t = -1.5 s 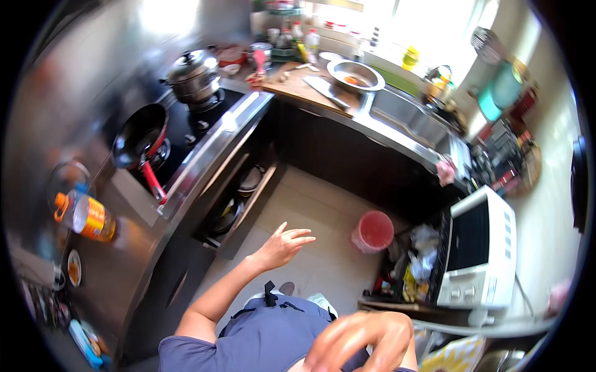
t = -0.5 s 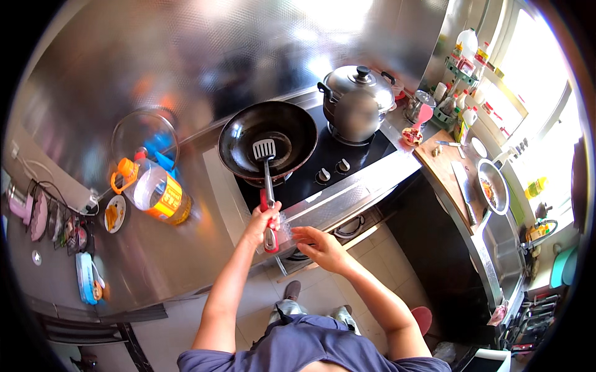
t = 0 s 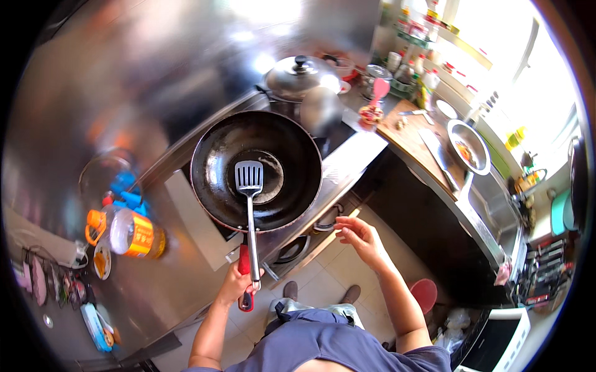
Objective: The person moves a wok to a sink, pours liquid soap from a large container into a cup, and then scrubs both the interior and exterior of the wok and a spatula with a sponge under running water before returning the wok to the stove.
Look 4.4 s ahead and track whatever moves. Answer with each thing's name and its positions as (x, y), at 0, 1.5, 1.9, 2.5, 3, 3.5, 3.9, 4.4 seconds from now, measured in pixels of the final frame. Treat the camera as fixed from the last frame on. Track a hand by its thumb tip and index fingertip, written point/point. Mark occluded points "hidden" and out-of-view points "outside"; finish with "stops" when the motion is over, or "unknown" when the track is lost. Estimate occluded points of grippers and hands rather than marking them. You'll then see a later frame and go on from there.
black wok with red handle: (256, 171) (552, 159) (551, 151) (546, 136) (546, 133) (545, 131) (543, 125) (548, 118)
slotted metal spatula: (250, 200) (546, 162) (546, 154) (542, 140) (542, 138) (541, 135) (539, 129) (545, 121)
large yellow dish soap jug: (516, 138) (516, 138) (516, 138) (517, 136) (514, 131) (511, 129) (509, 128) (508, 118)
left hand: (261, 272)/(253, 274) (494, 204)/(491, 201) (499, 196)/(496, 193) (505, 186)/(501, 183) (507, 182)/(502, 180) (505, 176)/(500, 175) (500, 171)/(495, 168) (512, 157)/(507, 155)
right hand: (344, 229)/(337, 220) (542, 197)/(542, 193) (539, 148)/(536, 144) (520, 120)/(520, 120) (516, 118)/(518, 117) (512, 116)/(514, 116) stops

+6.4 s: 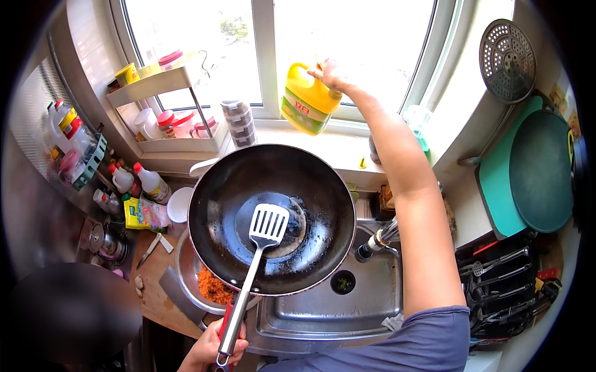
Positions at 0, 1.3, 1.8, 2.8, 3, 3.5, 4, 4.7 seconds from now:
black wok with red handle: (272, 219) (264, 224) (273, 244) (330, 285) (328, 283) (326, 275) (323, 277) (321, 284)
slotted metal spatula: (260, 251) (252, 258) (261, 279) (313, 313) (312, 308) (313, 298) (311, 299) (306, 297)
large yellow dish soap jug: (309, 99) (331, 62) (359, 44) (339, 140) (317, 174) (302, 206) (290, 201) (282, 192)
left hand: (250, 344)/(242, 339) (243, 352)/(236, 345) (256, 362)/(247, 352) (288, 361)/(287, 354) (292, 353)/(290, 346) (299, 336)/(296, 332) (298, 331)/(296, 329) (252, 230)/(251, 218)
right hand: (306, 72)/(318, 73) (362, 33)/(366, 43) (427, 36)/(414, 44) (412, 77)/(407, 86) (360, 116)/(362, 116) (287, 202)/(310, 179) (270, 198)/(290, 181) (258, 193)/(276, 168)

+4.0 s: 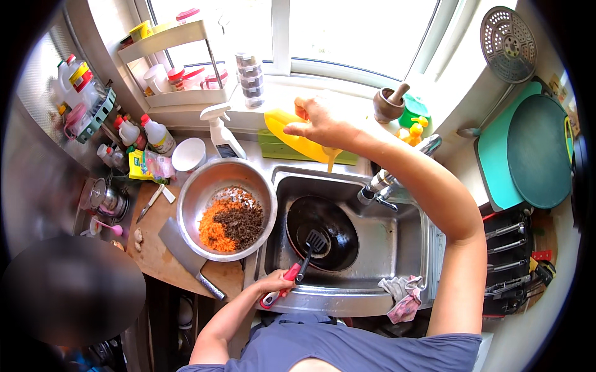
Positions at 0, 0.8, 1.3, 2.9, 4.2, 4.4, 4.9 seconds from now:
large yellow dish soap jug: (300, 136) (292, 131) (261, 141) (218, 194) (248, 188) (252, 188) (258, 192)
yellow ball sponge on a stem: hidden hidden (297, 118) (294, 140) (322, 136) stops
left hand: (296, 286)/(293, 284) (263, 160)/(260, 155) (233, 118)/(228, 109) (123, 160)/(147, 143) (162, 173)/(173, 142) (170, 180)/(178, 146) (182, 204)/(184, 161)
right hand: (282, 130)/(301, 118) (270, 128)/(287, 110) (333, 97)/(331, 89) (301, 185)/(292, 183) (313, 176)/(303, 170) (315, 176)/(305, 168) (321, 178)/(311, 171)

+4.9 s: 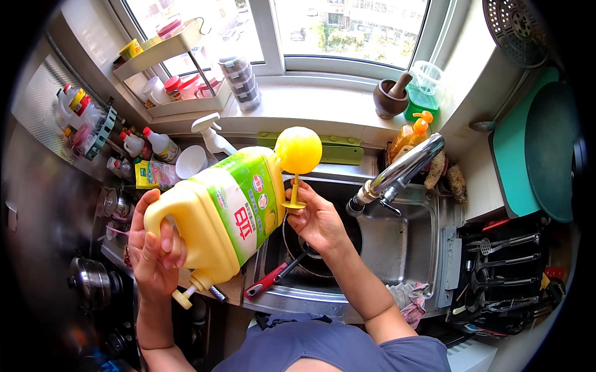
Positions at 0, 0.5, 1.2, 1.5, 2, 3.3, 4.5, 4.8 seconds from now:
large yellow dish soap jug: (220, 216) (225, 218) (227, 219) (225, 220) (216, 221) (184, 232) (176, 228) (194, 191)
yellow ball sponge on a stem: (298, 152) (303, 155) (298, 157) (296, 162) (277, 174) (254, 171) (291, 196) (325, 106)
left hand: (145, 234)/(154, 190) (152, 244)/(157, 202) (154, 236)/(160, 200) (148, 222)/(159, 194) (141, 222)/(150, 193) (137, 250)/(139, 211) (90, 239)/(107, 191) (135, 152)/(154, 133)
right hand: (304, 189)/(295, 181) (307, 187)/(299, 182) (305, 186)/(297, 179) (306, 187)/(296, 179) (299, 192)/(300, 186) (280, 166)/(276, 161) (330, 190)/(330, 183) (357, 139)/(351, 136)

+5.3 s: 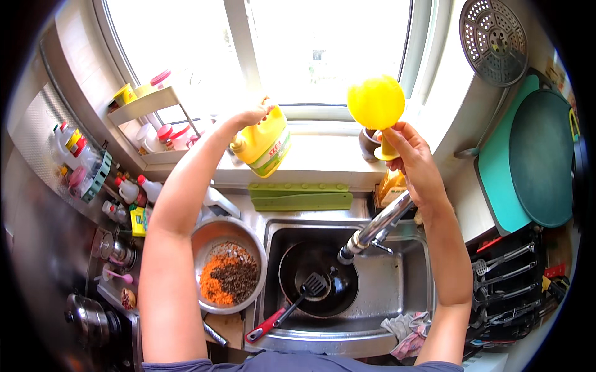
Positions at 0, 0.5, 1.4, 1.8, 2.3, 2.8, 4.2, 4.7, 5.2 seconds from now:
large yellow dish soap jug: (262, 141) (268, 128) stops
yellow ball sponge on a stem: (376, 102) (378, 94) (379, 90) (375, 81) (372, 85) (359, 103) (341, 115) stops
left hand: (274, 104)/(272, 108) (280, 92)/(276, 93) (356, 136)/(355, 124) (369, 138)/(363, 118) (361, 140)/(358, 117) (344, 145)/(340, 127) (331, 139)/(330, 135) (331, 141)/(330, 135) (317, 131)/(322, 124)
right hand: (390, 127)/(381, 127) (394, 114)/(386, 117) (384, 115)/(376, 115) (378, 114)/(371, 109) (373, 122)/(369, 117) (396, 105)/(397, 82) (358, 87)/(358, 87) (365, 102)/(361, 97) (374, 101)/(365, 98)

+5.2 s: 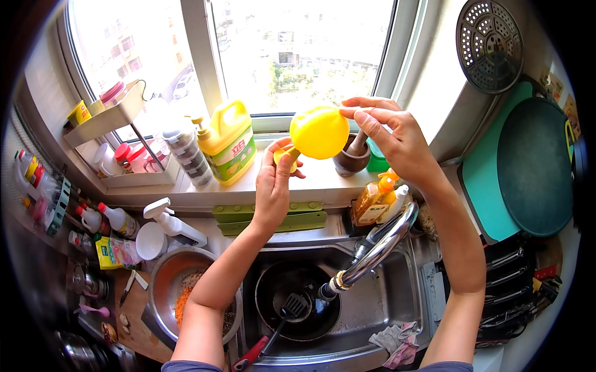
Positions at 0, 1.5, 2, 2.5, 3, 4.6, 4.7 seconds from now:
yellow ball sponge on a stem: (319, 132) (324, 139) (312, 150) (305, 145) (299, 147) (309, 142) (309, 142)
left hand: (286, 153)/(291, 143) (298, 161)/(300, 158) (306, 167)/(302, 163) (301, 163)/(295, 160) (300, 163)/(291, 162) (286, 282)/(287, 275) (285, 297)/(284, 288)
right hand: (359, 117)/(345, 113) (357, 118)/(347, 119) (330, 117)/(326, 115) (359, 123)/(354, 113) (379, 129)/(373, 118) (383, 275)/(380, 278) (372, 277)/(374, 276)

